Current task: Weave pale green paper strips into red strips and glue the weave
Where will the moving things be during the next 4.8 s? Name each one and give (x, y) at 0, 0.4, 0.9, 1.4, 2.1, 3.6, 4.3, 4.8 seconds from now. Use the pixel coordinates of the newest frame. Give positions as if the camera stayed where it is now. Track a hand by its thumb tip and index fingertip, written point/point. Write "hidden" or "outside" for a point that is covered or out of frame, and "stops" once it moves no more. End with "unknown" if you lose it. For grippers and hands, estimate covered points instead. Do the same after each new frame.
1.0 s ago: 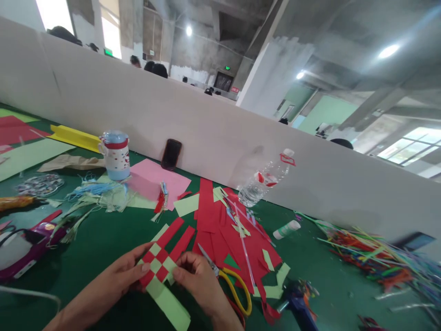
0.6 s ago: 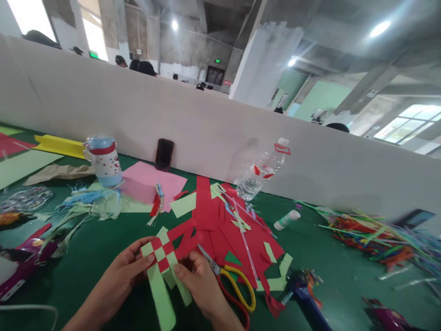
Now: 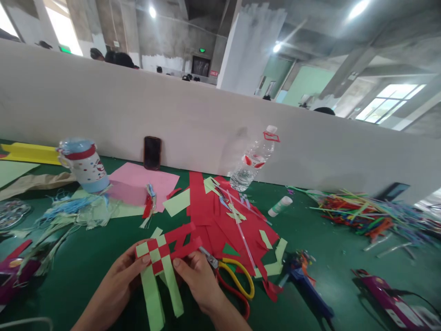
red and pale green paper weave: (158, 255) (156, 255) (159, 251) (156, 254) (157, 253) (127, 241) (143, 248) (150, 254)
left hand: (151, 253)/(151, 243) (153, 256)/(155, 247) (157, 260)/(161, 243) (158, 258)/(161, 245) (155, 257)/(159, 241) (129, 247)/(123, 240) (142, 254)/(146, 237) (152, 260)/(156, 244)
right hand: (174, 259)/(166, 249) (172, 258)/(163, 250) (175, 253)/(166, 249) (176, 251)/(169, 260) (177, 250)/(174, 262) (167, 273)/(161, 275) (189, 241)/(183, 243) (162, 269)/(155, 260)

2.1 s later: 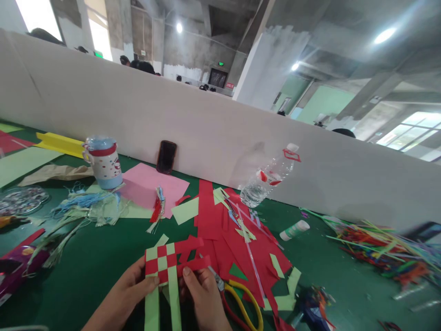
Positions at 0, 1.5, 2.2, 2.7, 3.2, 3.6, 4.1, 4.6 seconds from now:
red and pale green paper weave: (163, 265) (134, 247) (150, 257) (157, 266) (160, 266) (158, 267) (156, 268) (155, 269)
left hand: (163, 271)/(166, 252) (136, 254)/(130, 244) (150, 265)/(153, 244) (158, 273)/(163, 253) (157, 266)/(160, 252) (157, 271)/(159, 256) (164, 282)/(159, 259) (163, 281)/(160, 254)
right hand: (185, 266)/(179, 277) (172, 289)/(164, 290) (198, 257)/(190, 257) (170, 286)/(161, 273) (168, 283)/(163, 283) (167, 285)/(164, 286) (164, 289)/(163, 288) (164, 291)/(161, 292)

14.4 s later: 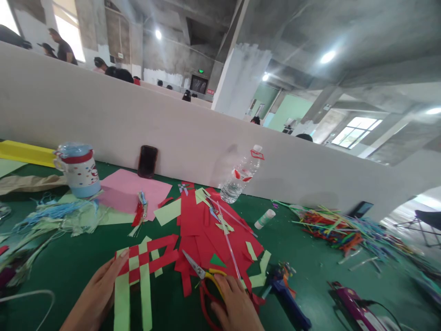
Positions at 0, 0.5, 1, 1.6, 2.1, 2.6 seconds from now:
red and pale green paper weave: (136, 267) (136, 264) (128, 258) (127, 262) stops
scissors with yellow and red handles: (209, 280) (216, 275) (199, 279) (171, 286) stops
left hand: (137, 258)/(130, 257) (146, 262)/(145, 258) (139, 255)/(135, 262) (141, 263)/(133, 264) (139, 259)/(138, 258) (137, 256)/(137, 260)
right hand: (219, 304)/(213, 275) (227, 297)/(219, 264) unknown

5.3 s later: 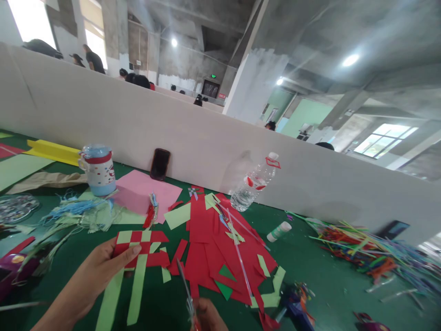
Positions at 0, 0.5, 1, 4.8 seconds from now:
red and pale green paper weave: (135, 250) (141, 244) (150, 251) (151, 250)
left hand: (145, 244)/(143, 251) (147, 240)/(150, 237) (157, 247)/(165, 245) (158, 243)/(161, 248)

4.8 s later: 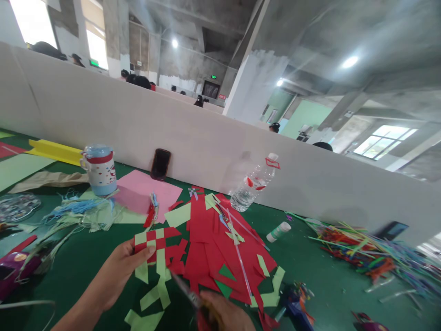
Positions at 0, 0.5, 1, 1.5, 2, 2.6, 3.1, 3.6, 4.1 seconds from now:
red and pale green paper weave: (152, 248) (158, 246) (163, 257) (166, 260) (172, 257) (164, 262) (168, 273) (171, 273) (157, 255)
left hand: (159, 242)/(162, 247) (163, 249)/(164, 245) (171, 260)/(174, 250) (174, 262)/(174, 251) (162, 245)/(163, 249) (158, 243)/(151, 255) (165, 251)/(156, 264) (167, 252)/(160, 268) (153, 241)/(147, 247)

